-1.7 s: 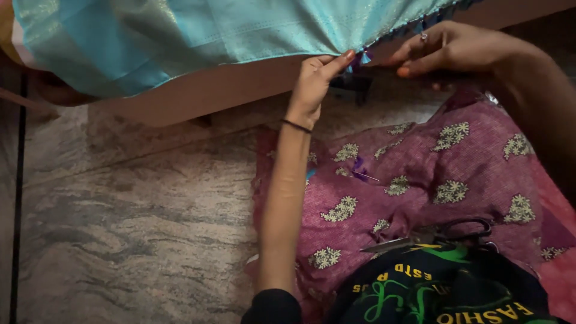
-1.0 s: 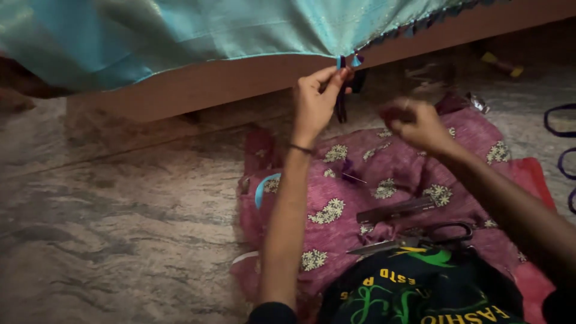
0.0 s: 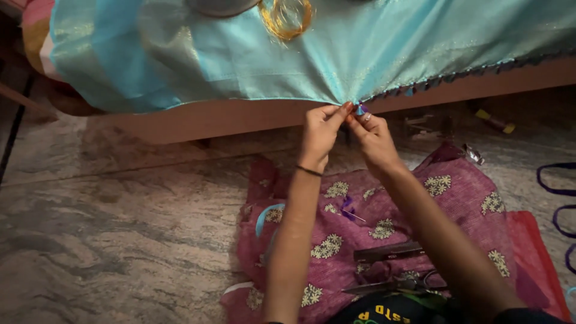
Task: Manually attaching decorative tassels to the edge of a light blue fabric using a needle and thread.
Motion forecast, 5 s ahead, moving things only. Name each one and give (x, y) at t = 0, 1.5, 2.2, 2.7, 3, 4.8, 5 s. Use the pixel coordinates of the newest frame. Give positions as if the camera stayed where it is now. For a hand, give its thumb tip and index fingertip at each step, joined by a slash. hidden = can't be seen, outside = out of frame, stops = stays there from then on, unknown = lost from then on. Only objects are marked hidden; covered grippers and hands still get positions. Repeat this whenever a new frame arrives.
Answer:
purple and blue thread tassel: (348, 115) (339, 118) (341, 113) (338, 115) (340, 116) (342, 104) (346, 102)
light blue fabric: (270, 59) (275, 58) (314, 52) (309, 58) (302, 58) (294, 74) (295, 74)
left hand: (350, 108)/(355, 113) (337, 115)/(338, 114) (340, 115)/(340, 114) (337, 110)/(337, 112) (337, 113)/(333, 114) (342, 99)/(343, 99) (345, 97)/(346, 96)
right hand: (351, 120)/(342, 115) (340, 44)/(337, 38) (523, 188)/(495, 188) (487, 222)/(473, 228) outside/(553, 302) unknown

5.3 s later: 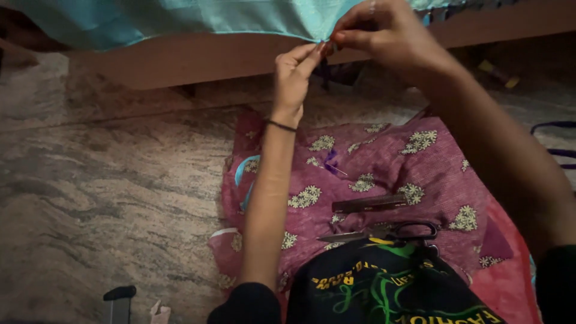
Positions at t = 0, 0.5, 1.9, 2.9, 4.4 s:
purple and blue thread tassel: (324, 63) (326, 69) (325, 78) (326, 81) (325, 83)
gold thread strand: (331, 47) hidden (307, 85) (306, 85) (317, 74)
left hand: (321, 47)/(329, 44) (324, 58)/(333, 54) (322, 71)/(328, 69) (322, 71)/(327, 66) (318, 73)/(326, 72)
right hand: (337, 38)/(334, 35) (333, 59)/(331, 45) (336, 73)/(330, 63) (332, 68)/(327, 61) (330, 72)/(325, 62)

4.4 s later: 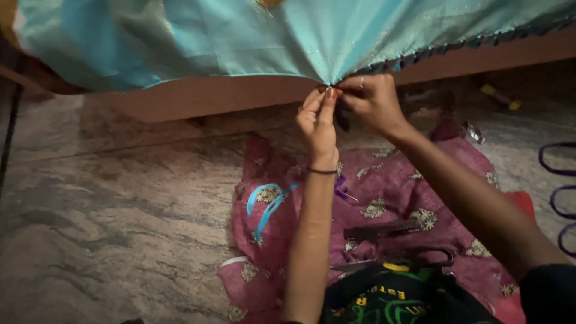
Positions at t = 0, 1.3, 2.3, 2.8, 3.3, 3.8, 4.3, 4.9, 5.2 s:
gold thread strand: (329, 94) (321, 102) (337, 85) (335, 82) (335, 80) hidden hidden hidden hidden
light blue fabric: (265, 40) (280, 33) stops
left hand: (331, 93)/(338, 92) (334, 90)/(331, 93) (338, 89)/(330, 87) (326, 77)/(323, 76) (332, 83)/(327, 81) (332, 79)/(332, 80) (329, 75)/(328, 80) stops
right hand: (342, 92)/(337, 82) (351, 70)/(353, 68) (342, 80)/(338, 82) (345, 84)/(342, 84) (342, 82)/(344, 74) (344, 84)/(344, 79) (349, 86)/(347, 87) (339, 77)/(340, 64) (338, 76)/(337, 69)

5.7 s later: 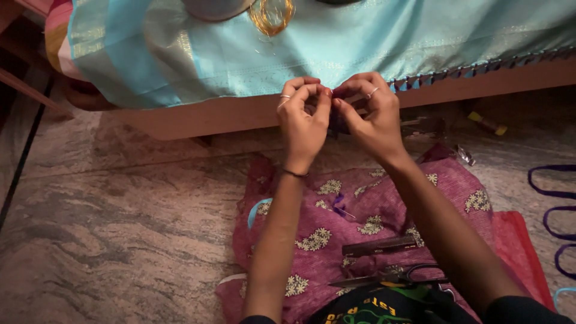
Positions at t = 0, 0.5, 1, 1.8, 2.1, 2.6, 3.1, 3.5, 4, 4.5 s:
purple and blue thread tassel: (334, 117) (335, 114) (331, 113) (339, 104) (341, 107) (343, 108) (343, 115) (340, 116) (339, 111) (336, 108)
left hand: (326, 90)/(325, 91) (329, 92)/(327, 94) (326, 92)/(324, 94) (323, 89)/(322, 89) (321, 85)/(330, 89) (320, 88)/(339, 101) (319, 91)/(326, 108) (328, 104)/(314, 109) (332, 101)/(331, 99) (317, 103)/(315, 110)
right hand: (337, 99)/(338, 93) (338, 101)/(338, 96) (336, 102)/(333, 93) (352, 92)/(357, 86) (357, 85)/(360, 82) (352, 88)/(356, 76) (353, 88)/(355, 87) (346, 107)/(347, 106) (343, 112)/(345, 112) (346, 111)/(348, 111)

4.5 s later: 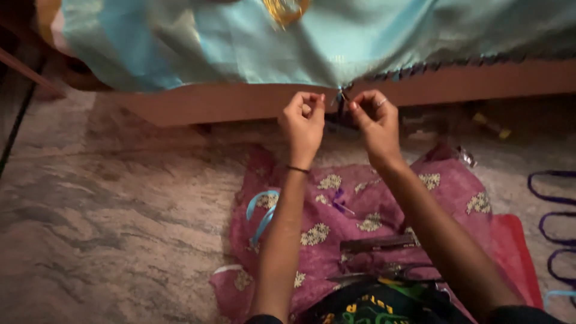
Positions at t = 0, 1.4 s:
gold thread strand: (343, 95) (356, 98)
left hand: (322, 96)/(320, 103) (343, 102)/(338, 95)
right hand: (351, 105)/(353, 105) (369, 96)/(371, 94)

